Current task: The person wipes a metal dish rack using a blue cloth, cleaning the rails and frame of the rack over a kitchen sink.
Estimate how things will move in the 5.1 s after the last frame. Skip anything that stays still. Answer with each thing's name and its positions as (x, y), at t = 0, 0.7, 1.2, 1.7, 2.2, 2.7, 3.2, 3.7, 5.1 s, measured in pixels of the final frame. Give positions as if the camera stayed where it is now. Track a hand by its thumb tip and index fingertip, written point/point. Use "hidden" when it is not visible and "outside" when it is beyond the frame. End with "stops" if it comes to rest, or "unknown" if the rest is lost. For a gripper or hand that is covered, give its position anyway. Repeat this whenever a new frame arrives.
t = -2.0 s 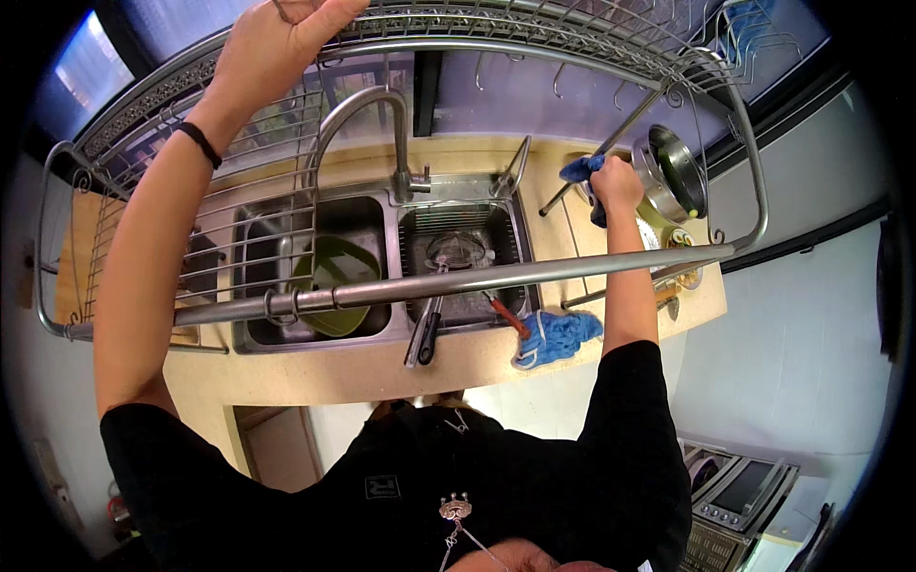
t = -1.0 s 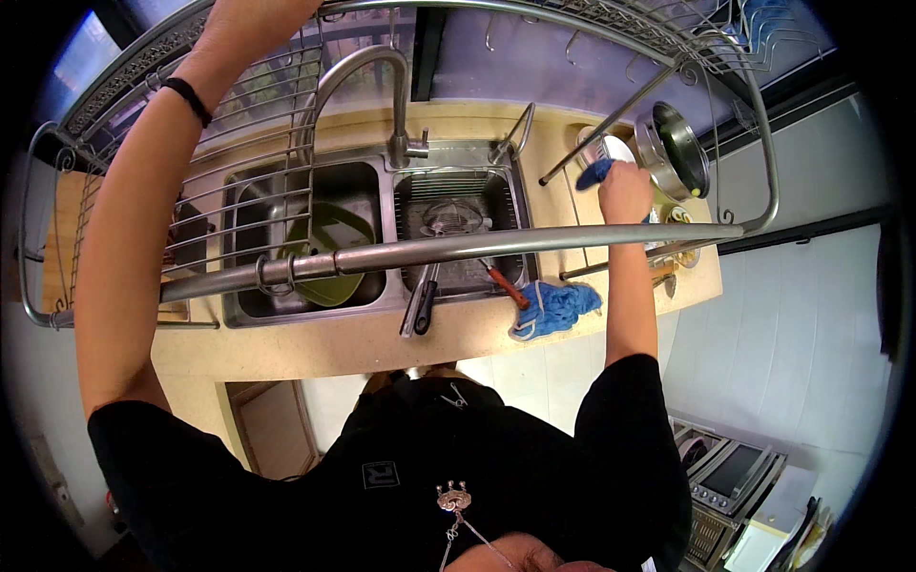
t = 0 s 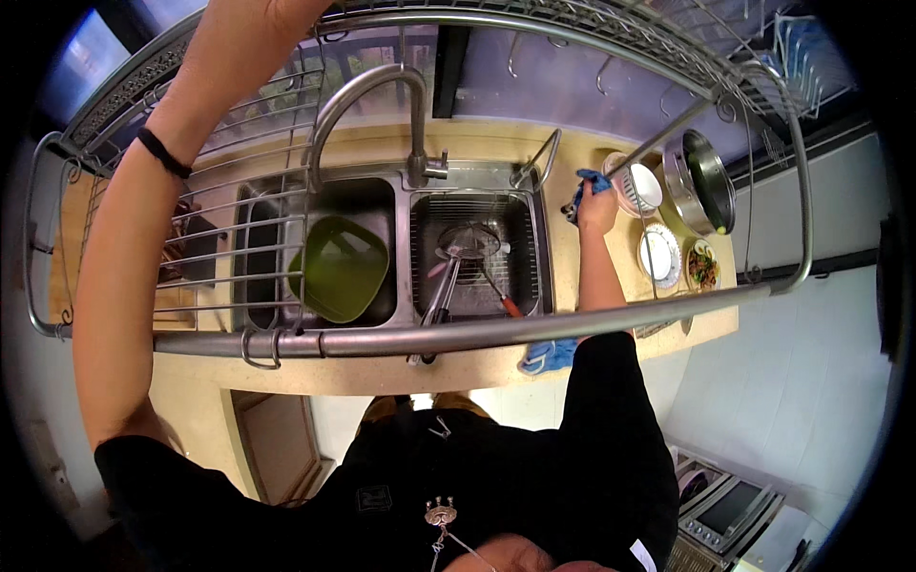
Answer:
blue cloth with grey trim: (588, 187) (567, 206) (563, 209) (543, 228) (615, 360) (658, 400) (825, 230) outside (694, 99)
wire plate-holder rack insert: (630, 21) (577, 2) outside outside (563, 109) (579, 111) outside outside outside
left hand: outside outside outside outside (347, 106)/(388, 7) (351, 110)/outside outside outside outside
right hand: (581, 184)/(592, 190) (566, 197)/(573, 191) (565, 200)/(572, 200) (544, 225)/(551, 225) (612, 353)/(615, 331) (666, 403)/(677, 363) (851, 217)/(854, 174) unknown

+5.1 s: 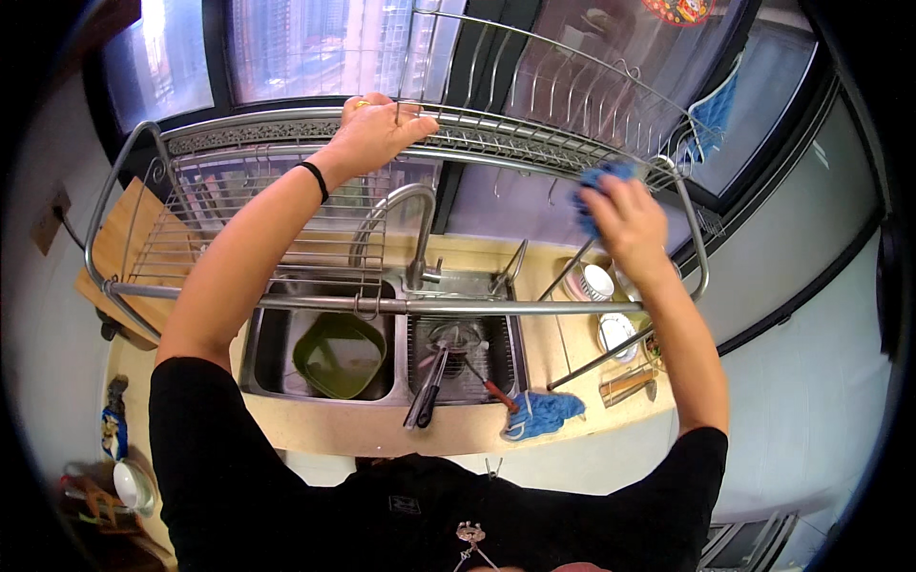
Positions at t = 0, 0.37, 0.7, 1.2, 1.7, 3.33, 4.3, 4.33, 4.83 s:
blue cloth with grey trim: (601, 194) (485, 154) (648, 201) (555, 193) (419, 176) (597, 380) (633, 406) (635, 403) (630, 310)
wire plate-holder rack insert: (558, 117) (559, 120) (553, 127) (561, 114) (569, 113) (556, 194) (563, 238) stops
left hand: (432, 124)/(421, 134) (421, 119)/(420, 129) (423, 118)/(422, 128) (436, 114)/(430, 126) (445, 120)/(432, 127) (398, 198)/(426, 144) (413, 209)/(454, 151) (422, 223)/(465, 159) (451, 294)/(492, 265)
right hand: (599, 214)/(587, 193) (504, 186)/(495, 175) (648, 215)/(645, 211) (582, 163)/(577, 165) (423, 140)/(436, 152) (634, 383)/(615, 340) (644, 390)/(654, 374) (650, 386)/(658, 369) (635, 287)/(644, 280)

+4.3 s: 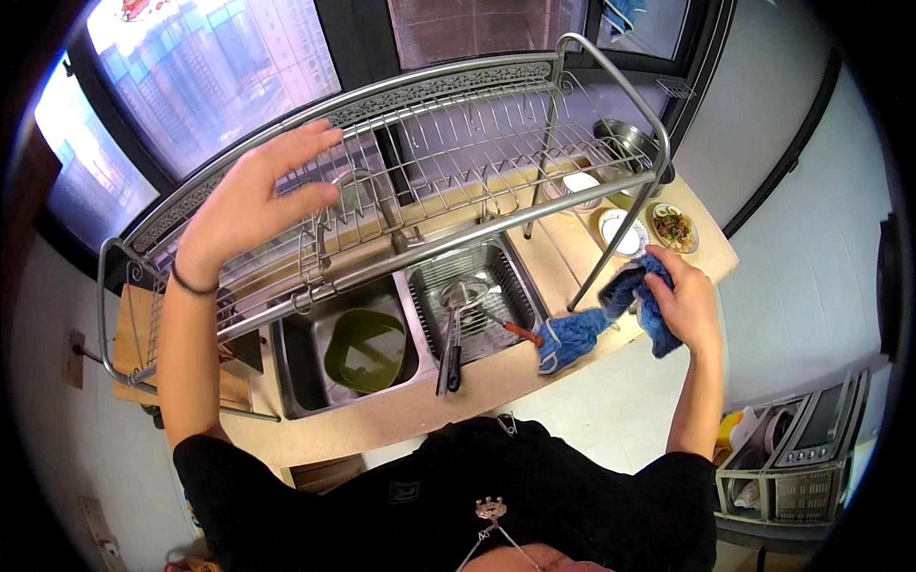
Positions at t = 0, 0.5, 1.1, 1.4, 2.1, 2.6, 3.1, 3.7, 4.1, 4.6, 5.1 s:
blue cloth with grey trim: (644, 300) (584, 202) (595, 253) (619, 222) (534, 264) (555, 250) (553, 246) (550, 244) (549, 248) (565, 248) (471, 55)
wire plate-holder rack insert: (479, 154) (479, 154) (458, 172) (462, 165) (459, 171) (456, 174) (404, 178) stops
left hand: (328, 207)/(342, 135) (384, 258)/(402, 215) (399, 270)/(393, 219) (369, 212)/(379, 194) (410, 267)/(412, 218) (401, 266)/(404, 257) (357, 308)/(326, 275) (348, 308)/(318, 262) (357, 299)/(338, 264) (340, 314)/(293, 253) (262, 336)/(223, 334)
right hand: (654, 277)/(657, 255) (578, 175)/(586, 164) (593, 210)/(597, 195) (632, 178)/(638, 170) (560, 255)/(562, 226) (568, 220)/(566, 179) (576, 209)/(568, 180) (570, 205)/(565, 176) (573, 205)/(567, 176) (587, 208)/(580, 176) (468, 7)/outside

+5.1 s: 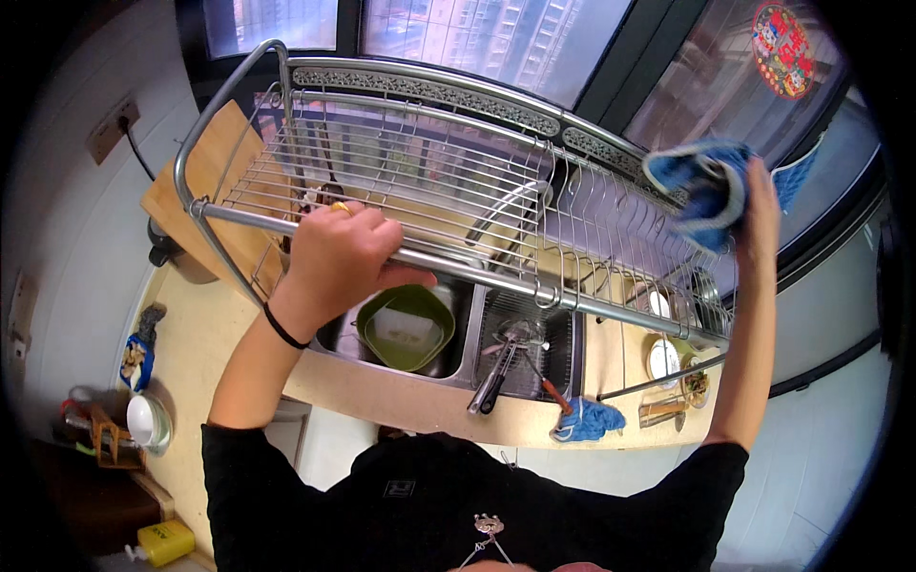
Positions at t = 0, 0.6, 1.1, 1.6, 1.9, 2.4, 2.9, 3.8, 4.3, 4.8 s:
blue cloth with grey trim: (707, 189) (403, 96) (385, 97) (604, 166) (708, 226) (717, 298) (687, 379) (446, 321) (464, 280) (467, 282)
steel faucet handle: hidden hidden hidden hidden hidden hidden hidden (537, 274) (527, 260) (521, 265)
left hand: (425, 283)/(378, 248) (439, 290)/(389, 266) (436, 283)/(377, 265) (420, 281)/(366, 257) (411, 280)/(359, 255) (406, 266)/(371, 238) (422, 266)/(397, 198) (434, 287)/(448, 292) (450, 252)/(449, 253) (453, 250)/(449, 253)
right hand: (737, 164)/(739, 156) (382, 80)/(402, 62) (388, 78)/(389, 62) (622, 156)/(618, 134) (726, 214)/(721, 202) (743, 307)/(741, 291) (685, 405)/(685, 367) (541, 270)/(544, 267) (525, 254)/(528, 258) (520, 260)/(523, 261)

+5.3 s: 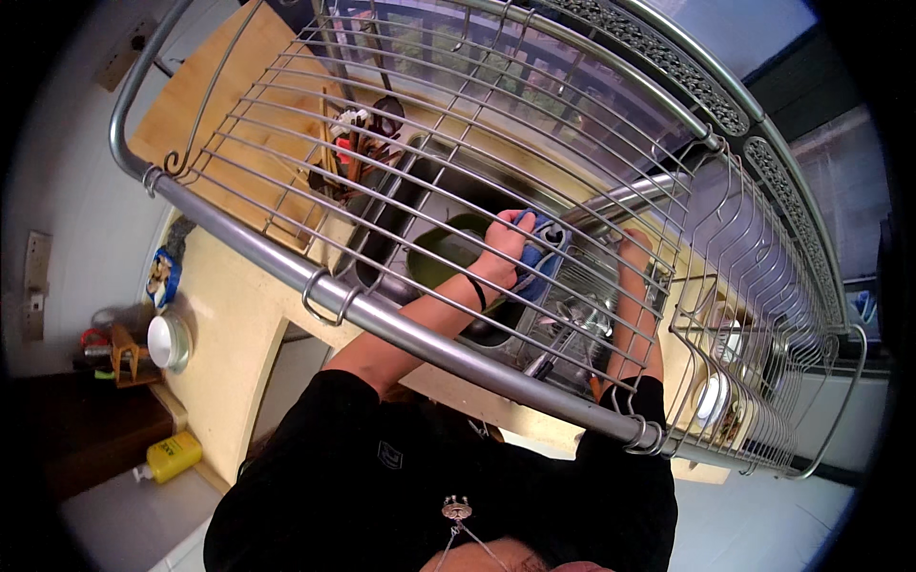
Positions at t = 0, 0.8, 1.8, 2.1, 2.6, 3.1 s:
blue cloth with grey trim: (541, 253) (537, 252) (500, 255) (521, 242) (535, 257) (529, 244)
left hand: (535, 213)/(530, 214) (512, 268)/(506, 243) (507, 228)/(522, 228) (512, 234)/(518, 230) (532, 237)/(506, 222) (525, 236)/(520, 236)
right hand: (627, 231)/(625, 233) (582, 230)/(566, 226) (503, 251)/(517, 233) (536, 239)/(541, 229) (543, 235)/(535, 231) (532, 234)/(528, 228)

